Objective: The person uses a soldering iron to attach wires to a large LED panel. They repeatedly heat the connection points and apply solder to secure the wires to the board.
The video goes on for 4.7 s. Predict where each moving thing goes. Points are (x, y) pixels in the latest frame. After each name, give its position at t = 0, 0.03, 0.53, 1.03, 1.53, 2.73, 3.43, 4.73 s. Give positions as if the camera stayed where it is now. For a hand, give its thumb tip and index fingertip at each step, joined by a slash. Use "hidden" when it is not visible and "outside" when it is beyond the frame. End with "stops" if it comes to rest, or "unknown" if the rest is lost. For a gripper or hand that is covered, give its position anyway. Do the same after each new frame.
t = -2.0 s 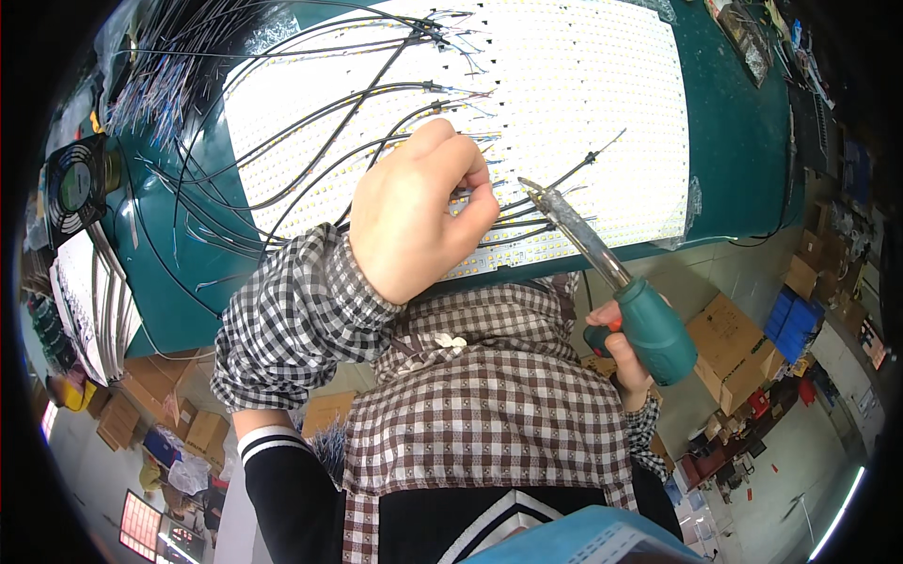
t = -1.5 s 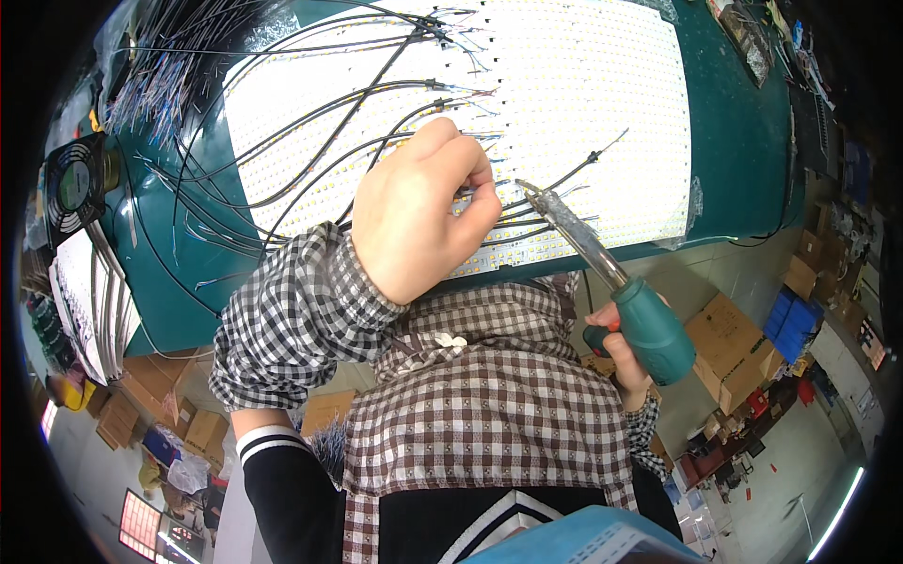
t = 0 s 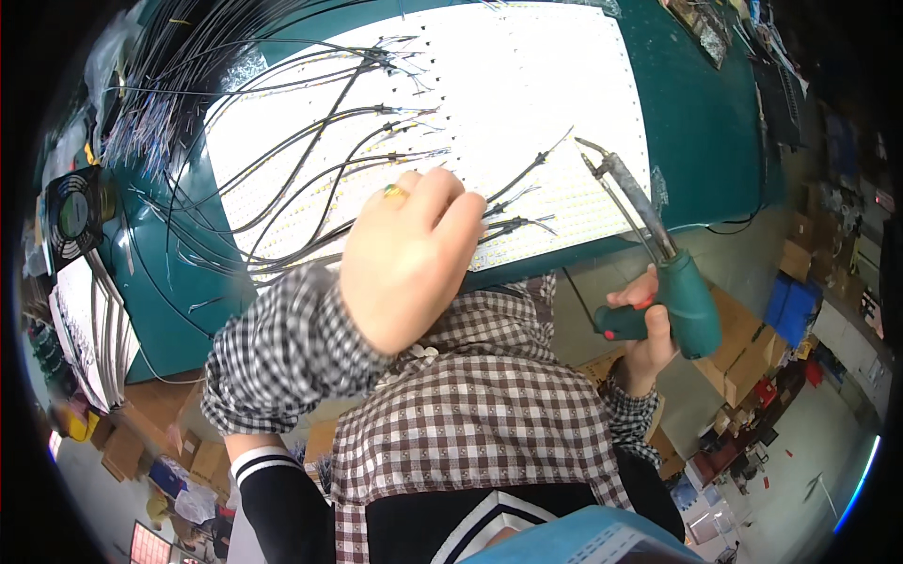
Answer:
green soldering gun: (677, 275) (680, 274) (684, 280) (682, 278) (682, 271) (650, 290) (622, 300) (604, 297)
black cable with grommet: (491, 211) (491, 211) (448, 235) (424, 220) (307, 259) (305, 252) (306, 247) hidden
black cable with grommet: (494, 197) (494, 197) (494, 197) (478, 209) (451, 222) stops
left hand: (466, 230)/(474, 213) (467, 229)/(473, 215) (501, 223)/(495, 209) (512, 185)/(505, 176) (427, 228)/(429, 216) (433, 214)/(427, 209) (436, 209)/(430, 201) unknown
right hand: (653, 312)/(640, 270) (656, 313)/(645, 267) (664, 313)/(656, 261) (660, 311)/(653, 263) (659, 310)/(650, 256) (626, 333)/(615, 286) (584, 342)/(597, 299) (566, 336)/(590, 283)

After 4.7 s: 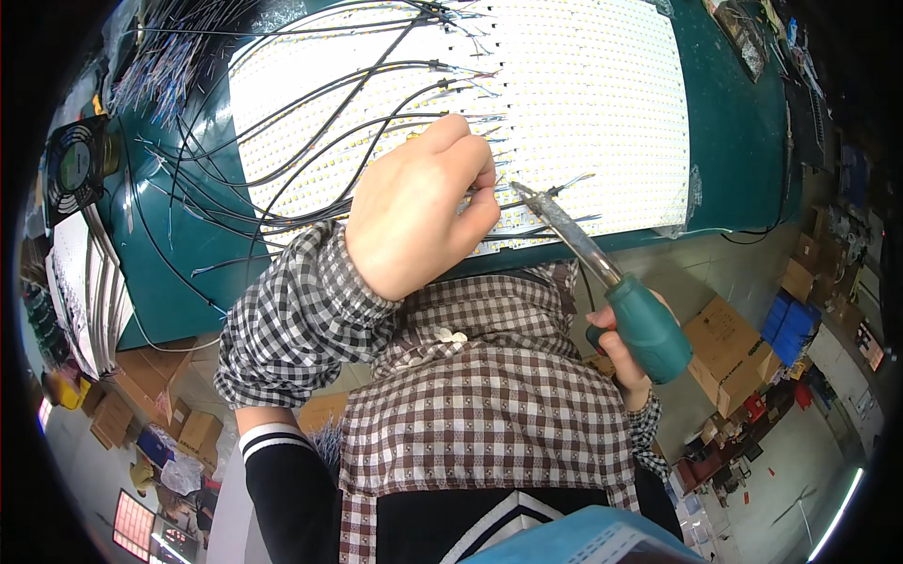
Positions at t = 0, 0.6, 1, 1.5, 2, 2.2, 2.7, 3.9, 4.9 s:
green soldering gun: (629, 299) (651, 297) (650, 298) (638, 299) (632, 296) (632, 297) (639, 296) (693, 287) (641, 303)
black cable with grommet: hidden (332, 215) (337, 214) (339, 212) (339, 210) (339, 211) (340, 209) (338, 197) (338, 197)
black cable with grommet: (505, 206) (505, 206) (505, 206) (505, 206) (505, 206) (505, 206) (505, 206) (352, 207) (350, 200)
right hand: (589, 334)/(616, 283) (615, 329)/(626, 284) (612, 333)/(622, 292) (594, 337)/(619, 287) (589, 335)/(620, 281) (589, 334)/(619, 280) (598, 334)/(622, 285) (668, 324)/(657, 283) (602, 342)/(622, 294)

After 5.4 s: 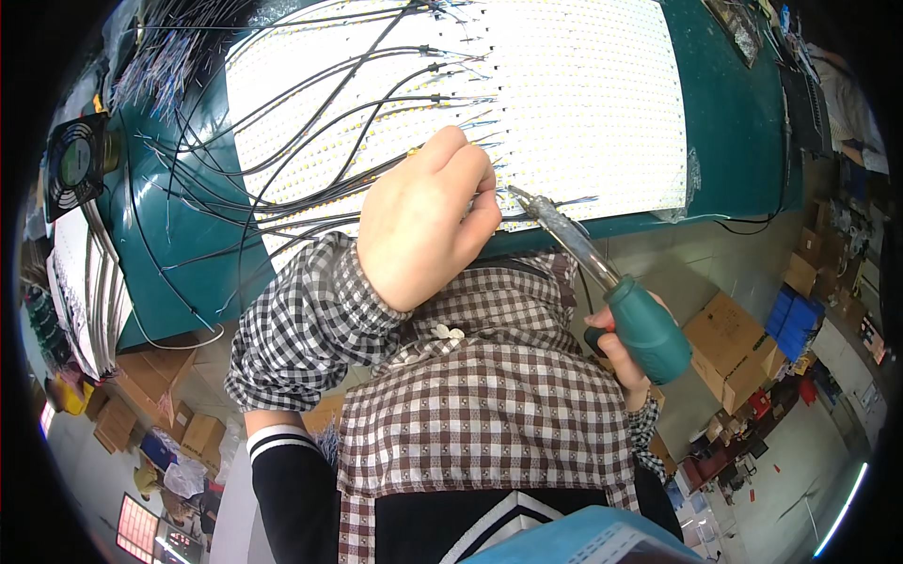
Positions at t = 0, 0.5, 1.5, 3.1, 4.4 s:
green soldering gun: (628, 299) (625, 298) (650, 292) (631, 297) (643, 295)
right hand: (582, 337)/(612, 286) (581, 335)/(612, 284) (607, 326)/(629, 279) (588, 336)/(614, 285) (605, 329)/(616, 294)

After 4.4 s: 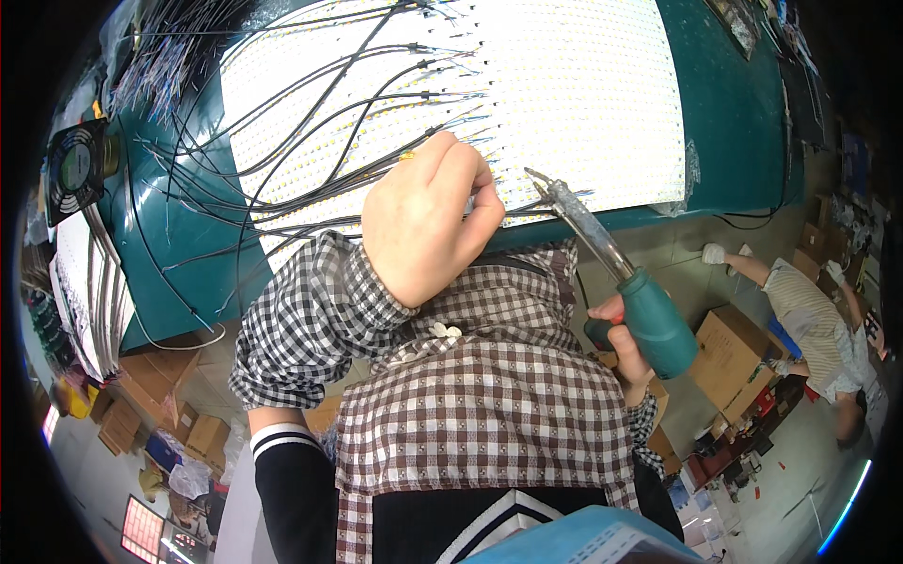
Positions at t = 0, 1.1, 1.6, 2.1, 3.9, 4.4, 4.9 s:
green soldering gun: (639, 293) (685, 280) (684, 280) (653, 297) (621, 302) (626, 302) (642, 299)
black cable with grommet: hidden (369, 232) (339, 233) (336, 231) hidden (339, 226) (339, 227)
left hand: (478, 185)/(474, 181) (486, 227)/(496, 222) (464, 216)/(465, 211) (463, 211)/(460, 204) unknown
right hand: (600, 328)/(612, 293) (660, 316)/(656, 271) (660, 319)/(653, 267) (628, 338)/(622, 294) (577, 339)/(605, 289) (580, 341)/(607, 294) (602, 339)/(617, 286)

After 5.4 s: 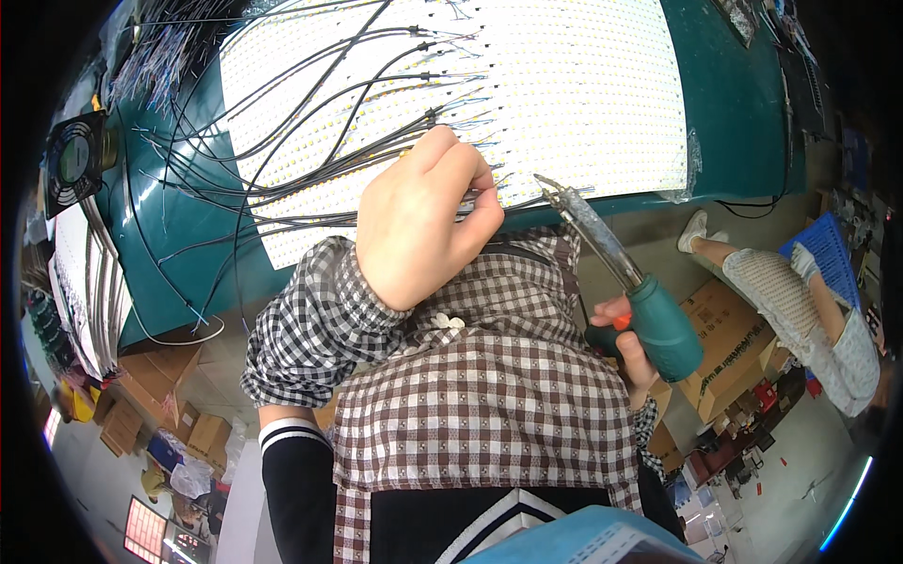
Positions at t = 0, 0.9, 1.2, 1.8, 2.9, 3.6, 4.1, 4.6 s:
green soldering gun: (646, 299) (627, 297) (627, 298) (650, 294) (690, 295) (673, 310) (637, 320) (627, 323)
black cable with grommet: (506, 209) (506, 209) (506, 209) (506, 209) (349, 229) (353, 256) stops
right hand: (614, 336)/(619, 294) (583, 339)/(613, 284) (582, 335)/(610, 282) (614, 331)/(618, 295) (671, 334)/(659, 279) (651, 350)/(643, 299) (594, 360)/(611, 319) (584, 362)/(611, 312)

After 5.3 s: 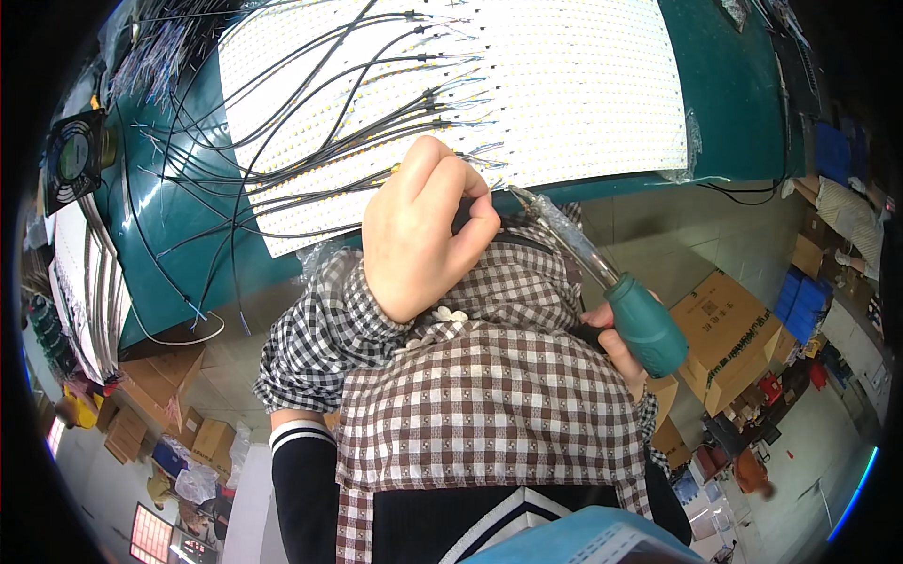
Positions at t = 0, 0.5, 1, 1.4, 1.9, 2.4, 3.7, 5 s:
green soldering gun: (626, 296) (624, 297) (636, 293) (636, 295) (629, 295) (625, 296) (732, 99) (737, 132)
black cable with grommet: (348, 227) (350, 226) (350, 226) (351, 227) (351, 228) (352, 228) (323, 223) (323, 223)
left hand: (476, 200)/(469, 195) (474, 200)/(469, 195) (472, 200)/(469, 195) (481, 203)/(473, 194) (480, 201)/(474, 195) (482, 201)/(475, 195) (263, 204)/(257, 180) (195, 226)/(160, 144)
right hand: (588, 336)/(611, 285) (583, 336)/(608, 286) (597, 332)/(616, 281) (595, 335)/(614, 287) (588, 334)/(612, 285) (586, 335)/(610, 285) (747, 126)/(707, 99) (753, 165)/(711, 135)

